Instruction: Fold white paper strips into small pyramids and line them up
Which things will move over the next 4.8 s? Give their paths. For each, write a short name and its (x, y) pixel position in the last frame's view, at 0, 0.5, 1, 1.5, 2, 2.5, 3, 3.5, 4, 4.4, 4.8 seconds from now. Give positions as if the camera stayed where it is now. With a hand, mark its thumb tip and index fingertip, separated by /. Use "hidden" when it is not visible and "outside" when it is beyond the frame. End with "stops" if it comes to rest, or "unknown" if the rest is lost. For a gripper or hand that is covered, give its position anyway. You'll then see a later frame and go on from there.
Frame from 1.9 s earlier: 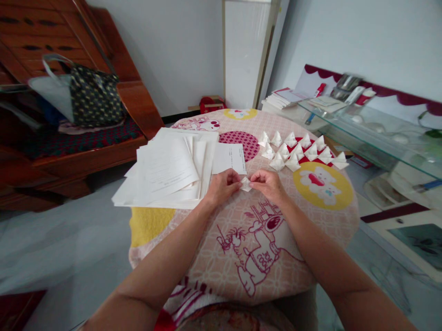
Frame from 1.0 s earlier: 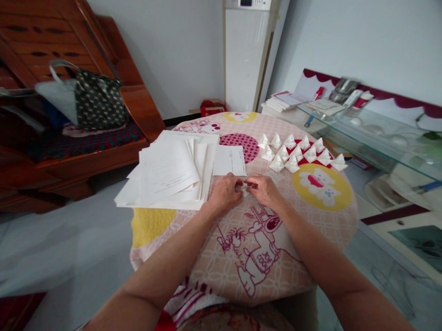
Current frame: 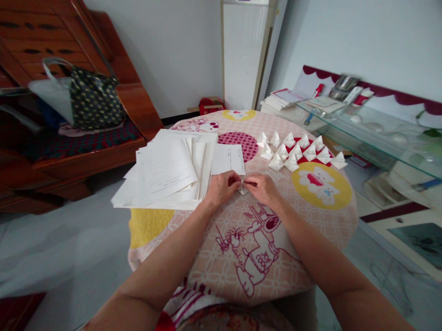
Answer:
left hand: (238, 183)/(240, 184) (234, 183)/(236, 184) (234, 186)/(235, 183) (232, 185)/(235, 178) (234, 185)/(236, 179) (238, 186)/(238, 179) (233, 184)/(237, 178) (230, 183)/(230, 191) (230, 183)/(229, 192) (229, 186)/(229, 191) (236, 189)/(243, 185)

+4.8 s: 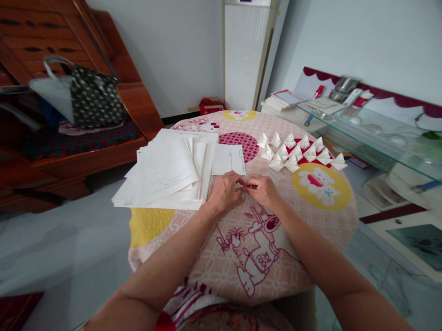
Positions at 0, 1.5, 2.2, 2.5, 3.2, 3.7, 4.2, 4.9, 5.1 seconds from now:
small folded white paper pyramid: (244, 189) (246, 182) (245, 183) (244, 185) (239, 184) (310, 159) (309, 161) stops
left hand: (237, 190)/(244, 186) (239, 186)/(244, 186) (236, 185)/(240, 185) (235, 186)/(240, 184) (230, 187)/(241, 174) (227, 180)/(234, 167) (229, 180)/(235, 170) stops
right hand: (243, 187)/(243, 190) (248, 181)/(248, 188) (250, 182)/(259, 192) (250, 183)/(259, 193) (253, 184)/(243, 185) (307, 161)/(301, 161) (313, 168)/(308, 169) (313, 167)/(309, 165) (298, 162)/(292, 162)

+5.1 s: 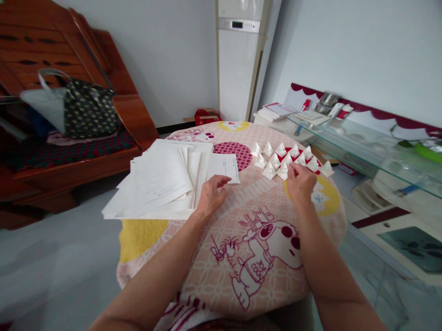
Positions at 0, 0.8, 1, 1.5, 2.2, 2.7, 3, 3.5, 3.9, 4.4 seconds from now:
white paper slip with printed text: (223, 167) (223, 167) (223, 167) (222, 169) (239, 194) stops
left hand: (224, 189)/(231, 182) (192, 191)/(192, 177) (191, 190)/(192, 179) (215, 190)/(221, 177) (230, 198)/(223, 203) (223, 194)/(222, 179) (223, 193)/(219, 176) stops
right hand: (289, 169)/(284, 169) (243, 192)/(243, 198) (243, 190)/(241, 194) (237, 192)/(231, 188) (253, 198)/(256, 200) (251, 192)/(254, 197) (253, 195)/(250, 181) (252, 193)/(249, 191) stops

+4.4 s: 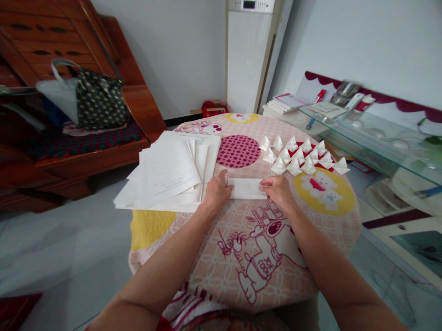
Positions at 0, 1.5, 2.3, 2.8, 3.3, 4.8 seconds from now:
left hand: (229, 186)/(225, 171) (242, 195)/(249, 189) (241, 196)/(249, 190) (242, 195)/(249, 188) (242, 197)/(249, 187) (228, 187)/(241, 185)
right hand: (260, 187)/(258, 184) (260, 185)/(258, 181) (251, 200)/(249, 201) (268, 195)/(269, 196) (250, 198)/(249, 199) (241, 201)/(239, 202)

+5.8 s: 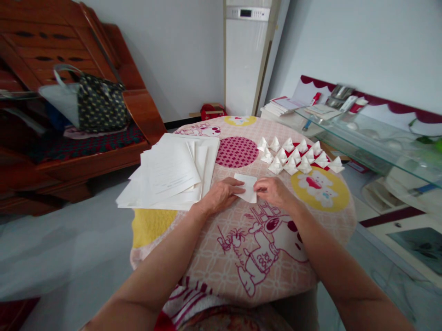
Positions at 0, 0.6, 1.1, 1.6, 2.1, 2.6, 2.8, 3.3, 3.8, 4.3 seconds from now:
left hand: (236, 194)/(246, 192) (238, 195)/(245, 197) (235, 185)/(235, 173) (234, 184)/(232, 172) (234, 185)/(231, 172) (234, 185)/(231, 172) (234, 185)/(234, 174) (238, 185)/(244, 184) (237, 191)/(244, 182) (239, 192)/(244, 183)
right hand: (259, 193)/(253, 195) (256, 197)/(262, 204) (253, 188)/(252, 175) (253, 189)/(250, 191) (254, 190)/(251, 189) (254, 190)/(251, 189) (254, 190)/(251, 190) (254, 190)/(254, 186) (255, 190)/(253, 187) (246, 195)/(245, 194)

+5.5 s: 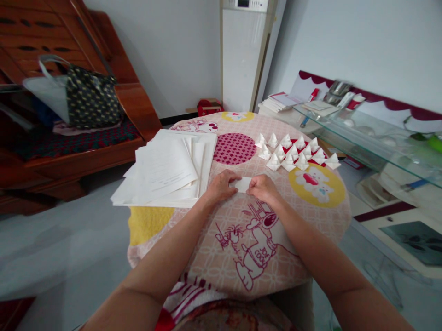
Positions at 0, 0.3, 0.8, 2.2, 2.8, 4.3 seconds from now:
white paper slip with printed text: (242, 185) (242, 185) (244, 184) (243, 181) (244, 180) (250, 176)
left hand: (235, 189)/(241, 179) (226, 189)/(240, 181) (233, 184)/(242, 179) (239, 186)/(240, 179) (246, 189)/(242, 186) (237, 184)/(243, 187)
right hand: (248, 192)/(248, 192) (254, 193)/(251, 192) (258, 187)/(253, 185) (256, 185)/(250, 183) (257, 182)/(252, 181) (249, 191)/(250, 191)

